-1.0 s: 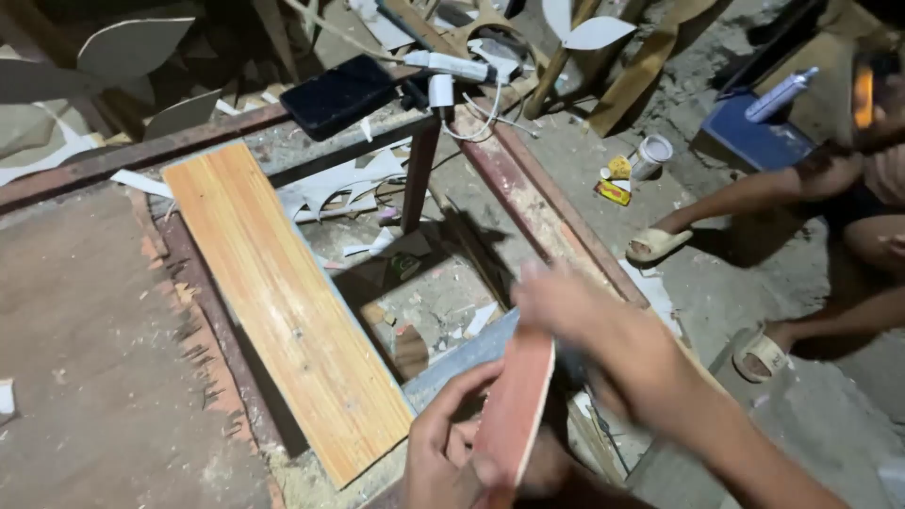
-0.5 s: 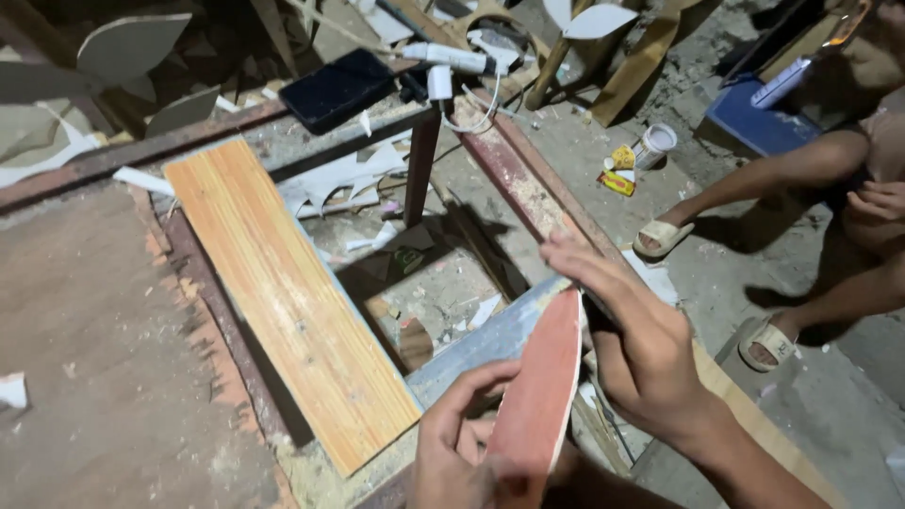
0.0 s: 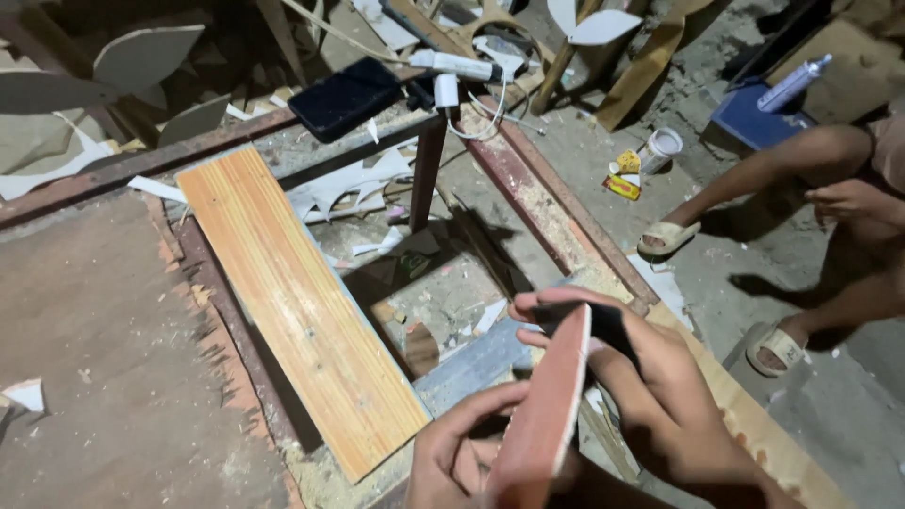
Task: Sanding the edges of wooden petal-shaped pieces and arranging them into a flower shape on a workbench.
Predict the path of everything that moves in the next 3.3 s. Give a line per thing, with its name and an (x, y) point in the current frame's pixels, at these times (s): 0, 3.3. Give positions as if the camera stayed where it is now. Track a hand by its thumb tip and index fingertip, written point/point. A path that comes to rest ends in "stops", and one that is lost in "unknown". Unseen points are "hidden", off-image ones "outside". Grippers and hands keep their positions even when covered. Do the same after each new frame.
dark folded sandpaper: (601, 322) (471, 402)
right hand: (585, 328)/(532, 304) (465, 412)/(443, 381)

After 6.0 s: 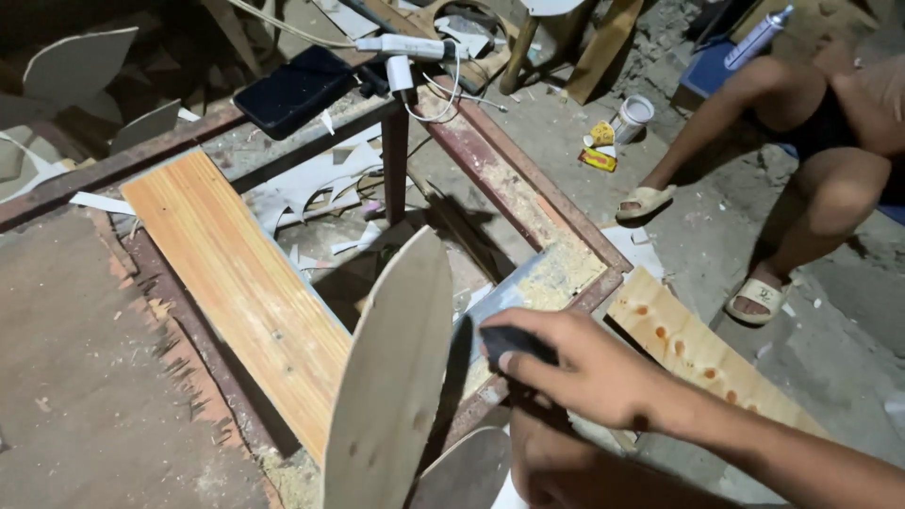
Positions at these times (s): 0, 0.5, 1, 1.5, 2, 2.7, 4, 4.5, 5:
wooden flower of joined petals: hidden (182, 412) (256, 469) (283, 420) (337, 377) (354, 382) (321, 392) stops
dark folded sandpaper: (512, 346) (552, 297) (446, 333) (433, 314) (434, 266) (406, 269) (355, 262) hidden hidden
right hand: (505, 359)/(475, 345) (533, 312)/(510, 301) (441, 315)/(430, 309) (436, 298)/(417, 286) (442, 259)/(426, 238) (417, 267)/(394, 260) (360, 274)/(349, 286) (348, 260)/(343, 260) (346, 234)/(343, 231)

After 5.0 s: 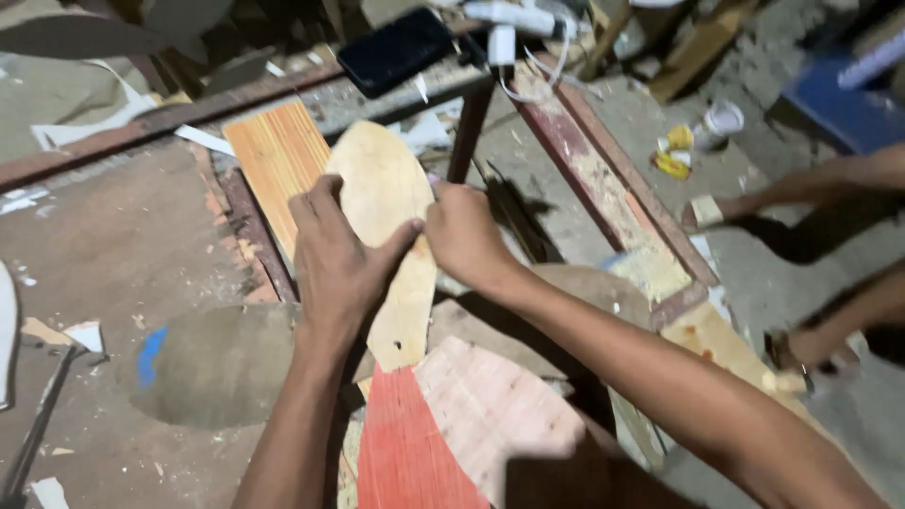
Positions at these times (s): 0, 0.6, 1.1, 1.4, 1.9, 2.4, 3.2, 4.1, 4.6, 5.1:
dark folded sandpaper: hidden (518, 142) (433, 224) (434, 269) (432, 226) (436, 251) (443, 298) (433, 312) (426, 279) (446, 323)
left hand: (418, 226)/(336, 180) (350, 213)/(301, 189) (407, 227)/(304, 190) (405, 227)/(303, 192) (405, 227)/(305, 193) (403, 220)/(303, 195) (401, 220)/(306, 198) (393, 219)/(299, 196) stops
right hand: (434, 203)/(428, 199) (540, 141)/(546, 133) (426, 206)/(436, 223) (432, 248)/(445, 266) (439, 254)/(444, 260) (443, 278)/(424, 298) (443, 286)/(428, 283) (425, 296)/(418, 320) (425, 265)/(419, 283) (434, 301)/(440, 302)

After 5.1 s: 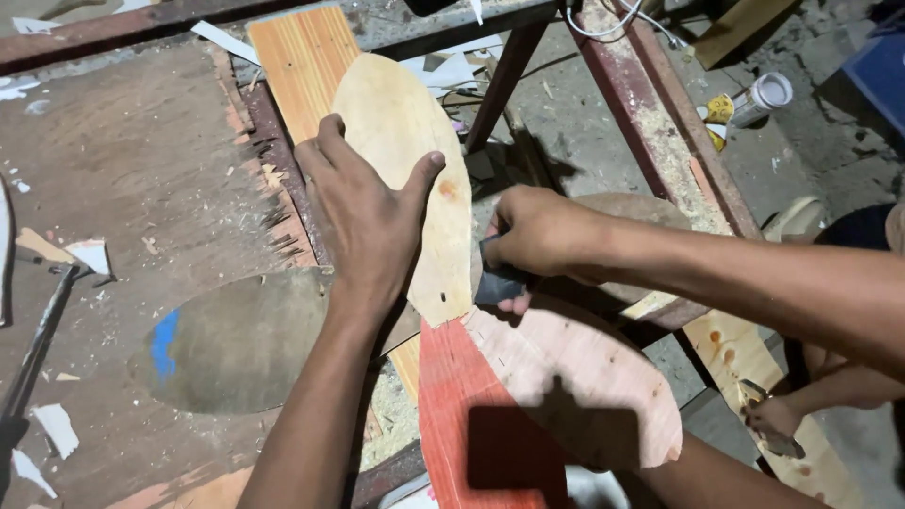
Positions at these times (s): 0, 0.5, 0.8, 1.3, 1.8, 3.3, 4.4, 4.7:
dark folded sandpaper: (495, 279) (484, 215) (510, 263) (485, 267) (495, 268) (487, 242) (499, 220) (501, 218)
left hand: (441, 151)/(339, 119) (440, 158)/(342, 117) (443, 158)/(337, 119) (441, 160)/(340, 118) (442, 156)/(340, 118) (443, 165)/(341, 116) (439, 161)/(372, 128) (438, 160)/(372, 125)
right hand: (482, 254)/(491, 255) (488, 178)/(482, 213) (498, 234)/(506, 230) (483, 246)/(477, 245) (483, 277)/(492, 264) (477, 240)/(464, 236) (487, 221)/(512, 231) (488, 221)/(515, 232)

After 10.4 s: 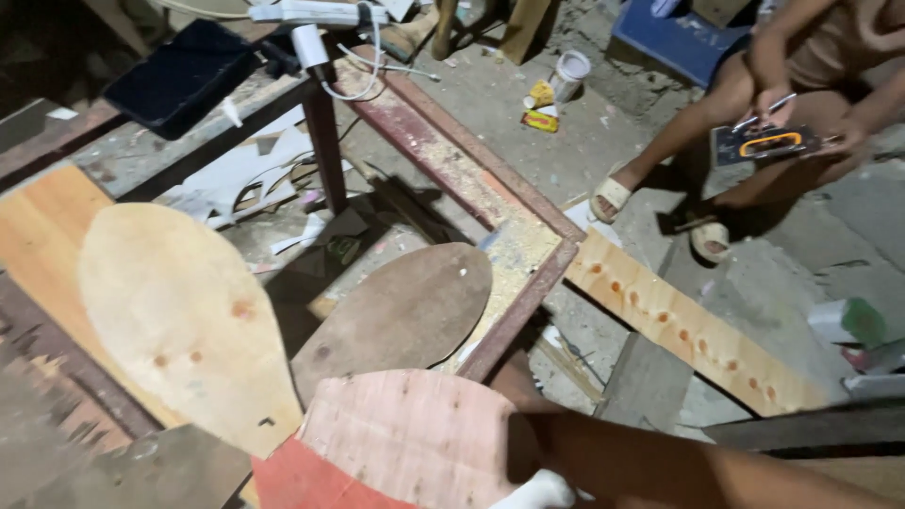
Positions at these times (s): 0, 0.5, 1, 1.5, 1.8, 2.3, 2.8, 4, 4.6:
wooden flower of joined petals: (277, 441) (277, 441) (277, 441) (285, 432) (294, 428) (292, 431) (302, 431) stops
dark folded sandpaper: hidden hidden hidden (316, 343) (316, 372) (307, 369) (278, 301) (253, 262) hidden

